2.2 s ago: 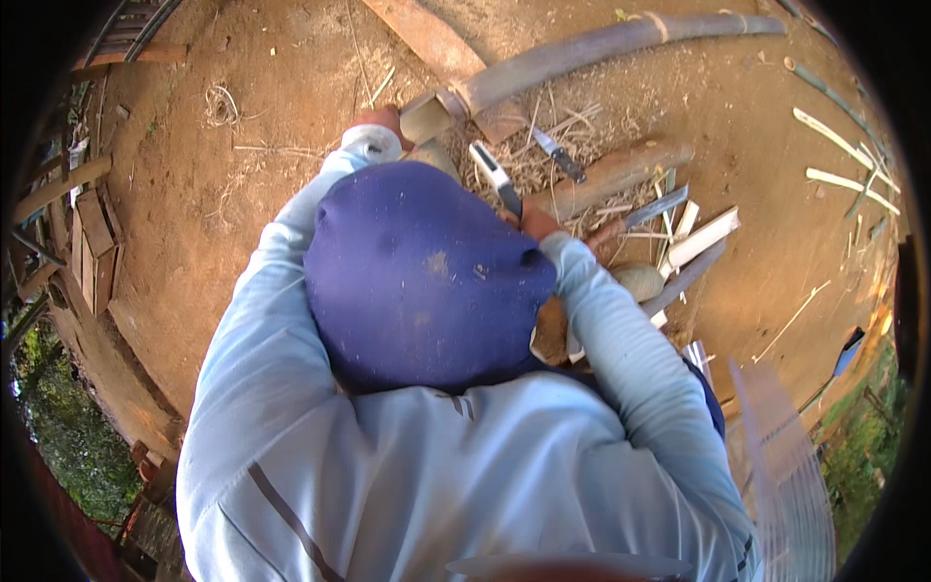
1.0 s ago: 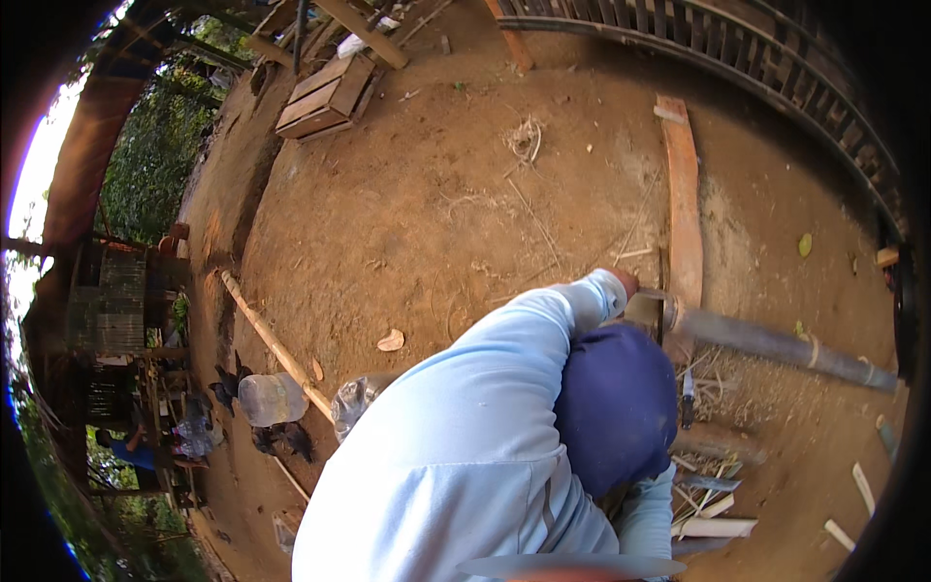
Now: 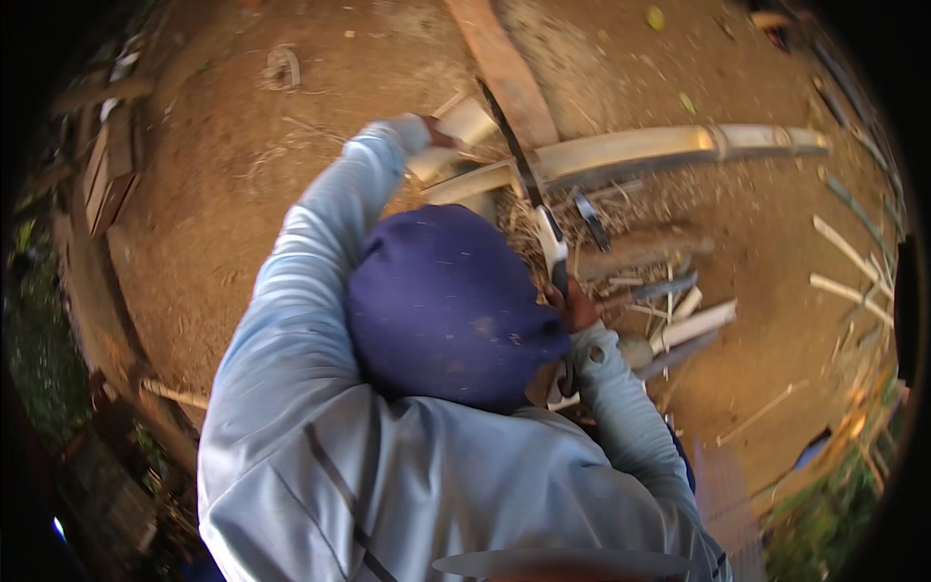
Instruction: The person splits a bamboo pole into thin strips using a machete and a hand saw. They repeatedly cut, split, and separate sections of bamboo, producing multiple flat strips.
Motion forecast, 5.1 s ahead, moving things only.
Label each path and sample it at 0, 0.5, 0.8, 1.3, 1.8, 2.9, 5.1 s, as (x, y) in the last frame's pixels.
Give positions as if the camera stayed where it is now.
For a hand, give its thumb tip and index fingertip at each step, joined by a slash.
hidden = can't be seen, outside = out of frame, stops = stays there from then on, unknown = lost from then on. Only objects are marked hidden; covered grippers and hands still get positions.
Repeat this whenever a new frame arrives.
folding saw with white and black handle: (540, 211) (630, 210) (669, 190) (758, 240) (804, 435) (709, 309) (845, 458)
short split bamboo offcut: (449, 138) (298, 171) (285, 206) (340, 126) (689, 276) hidden hidden
left hand: (453, 143)/(442, 132) (310, 170)/(304, 169) (279, 212)/(279, 198) (333, 173)/(331, 159) (707, 319)/(711, 277) (690, 224)/(712, 212) (787, 461)/(775, 387)
right hand: (548, 289)/(553, 285) (599, 275)/(599, 279) (642, 251)/(637, 259) (742, 304)/(749, 301) (779, 435)/(768, 431) (693, 367)/(711, 340) unknown

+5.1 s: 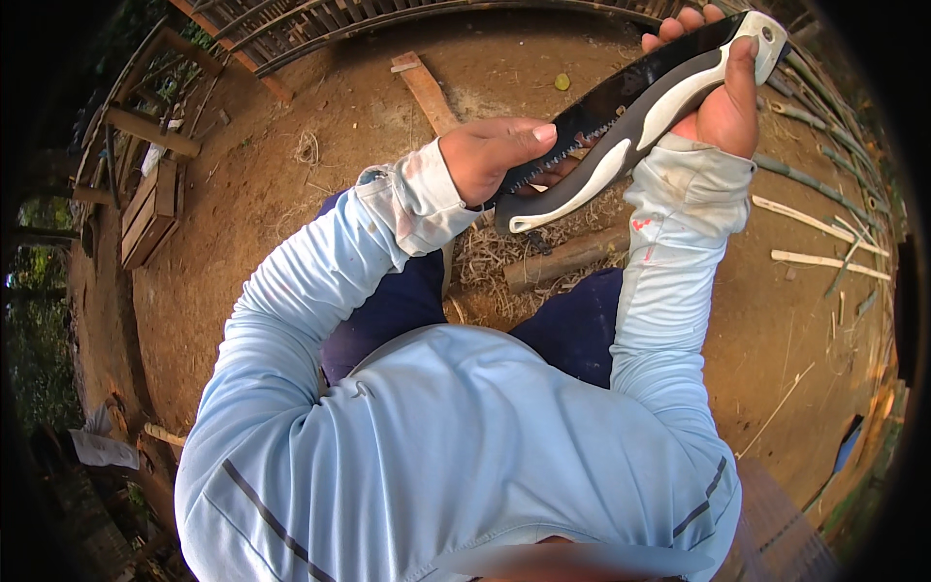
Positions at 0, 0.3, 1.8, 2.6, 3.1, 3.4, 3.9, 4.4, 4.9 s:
long bamboo pole with notched end: (574, 166) (574, 166) (574, 166) (574, 166) (544, 174) (532, 158) (532, 121) (602, 107) (678, 240)
folding saw with white and black handle: (640, 119) (626, 117) (294, 422) hidden hidden hidden hidden hidden hidden
machete with reddish wooden handle: (600, 289) (600, 289) (600, 289) (600, 289) (600, 289) (600, 289) (608, 299) (623, 277) (714, 292)
left hand: (549, 125)/(574, 148) (572, 185)/(578, 172) (328, 456)/(307, 456) (423, 226)/(419, 205) (421, 226)/(425, 219) (407, 205)/(410, 198) (393, 154)/(395, 147) (445, 125)/(452, 124) (594, 332)/(604, 326)
right hand: (754, 45)/(718, 11) (727, 44)/(680, 15) (638, 145)/(625, 140) (595, 279)/(599, 267) (533, 251)/(538, 240) (544, 245)/(556, 231) (566, 310)/(569, 314) (605, 284)/(595, 288) (685, 299)/(650, 288)

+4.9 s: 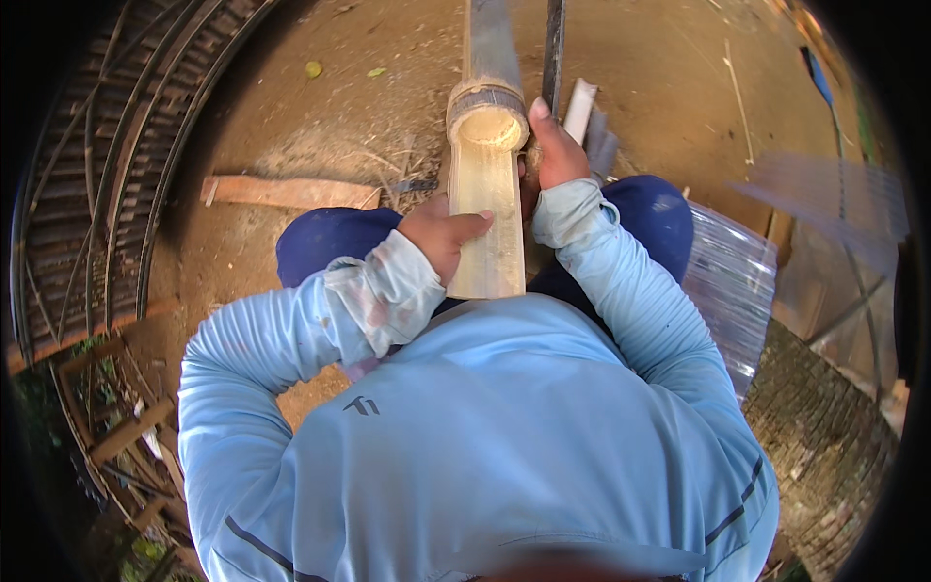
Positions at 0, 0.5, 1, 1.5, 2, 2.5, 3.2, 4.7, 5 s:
long bamboo pole with notched end: (489, 70) (536, 42) hidden hidden hidden hidden hidden hidden hidden
machete with reddish wooden handle: (553, 73) (613, 60) outside hidden (531, 15) (521, 17) (540, 11) outside outside
left hand: (492, 216)/(504, 198) (570, 185)/(586, 188) unknown
right hand: (540, 104)/(510, 128) (566, 103)/(577, 98) unknown

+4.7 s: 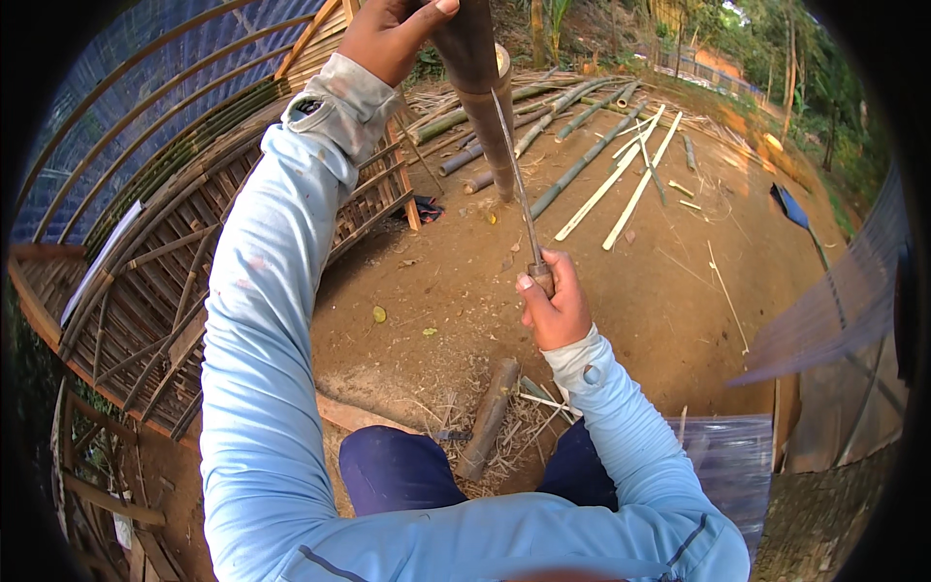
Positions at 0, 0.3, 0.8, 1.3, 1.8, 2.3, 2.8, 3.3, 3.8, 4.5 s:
machete with reddish wooden handle: (525, 215) (522, 212) (519, 213) (519, 213) (521, 212) (522, 208) (525, 200) (523, 192) (520, 185) (514, 174)
left hand: outside (438, 3)/(440, 1) (434, 5)/(431, 6) (432, 11)/(427, 13) (436, 16)/(429, 16) (443, 15)/(432, 17) (444, 18)/(427, 25) (438, 22)/(420, 27) stops
right hand: (521, 280)/(533, 257) (519, 276)/(529, 255) (515, 275)/(528, 256) (516, 280)/(529, 259) (520, 284)/(531, 260) (523, 285)/(534, 259) (524, 287)/(536, 255) (525, 291)/(538, 255) (520, 284)/(532, 247) (518, 278)/(532, 236)

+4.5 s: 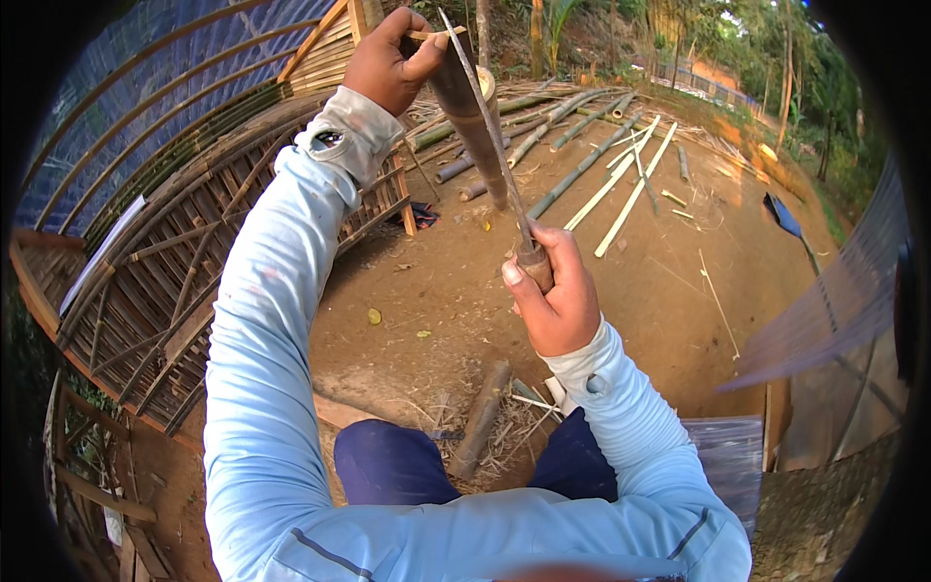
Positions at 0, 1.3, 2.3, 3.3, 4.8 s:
long bamboo pole with notched end: (476, 124) (499, 129) (501, 130) (500, 101) (511, 111)
machete with reddish wooden handle: (508, 175) (490, 154) (488, 151) (520, 90) (547, 78)
left hand: (438, 36)/(423, 40) (443, 45)/(432, 33) (437, 46)/(434, 31) (488, 45)/(463, 37) outside
right hand: (510, 270)/(523, 232) (503, 246)/(524, 201) (495, 242)/(521, 199) (513, 133)/(526, 121) (531, 124)/(542, 129)

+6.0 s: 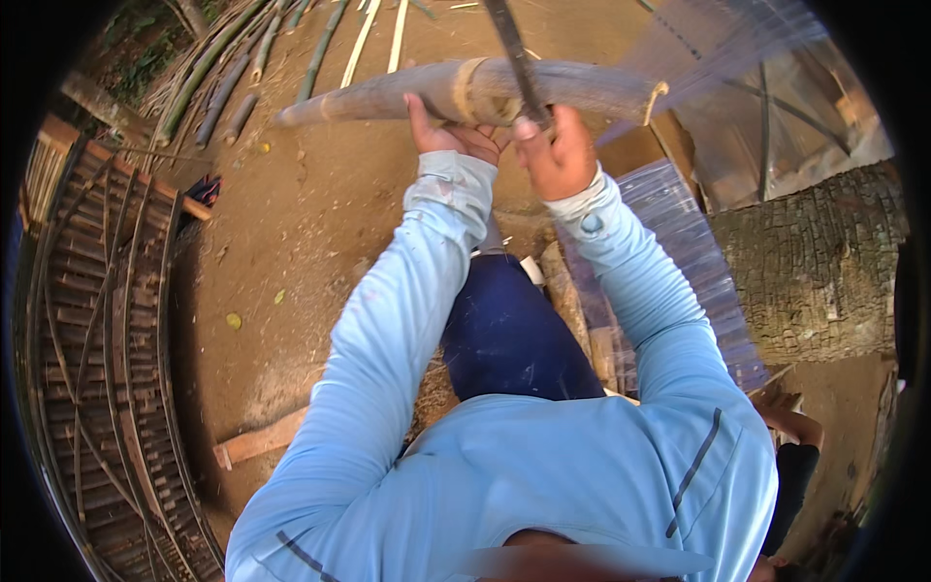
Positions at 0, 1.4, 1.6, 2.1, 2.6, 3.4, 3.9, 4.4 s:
long bamboo pole with notched end: (451, 92) (111, 221) (102, 259) (102, 283) (198, 176) (98, 173) (67, 172) (70, 179)
left hand: (399, 95)/(468, 82) (136, 224)/(166, 196) (132, 248)/(122, 232) (168, 227)/(207, 207) (246, 181)/(190, 87) (166, 99)/(114, 140) unknown

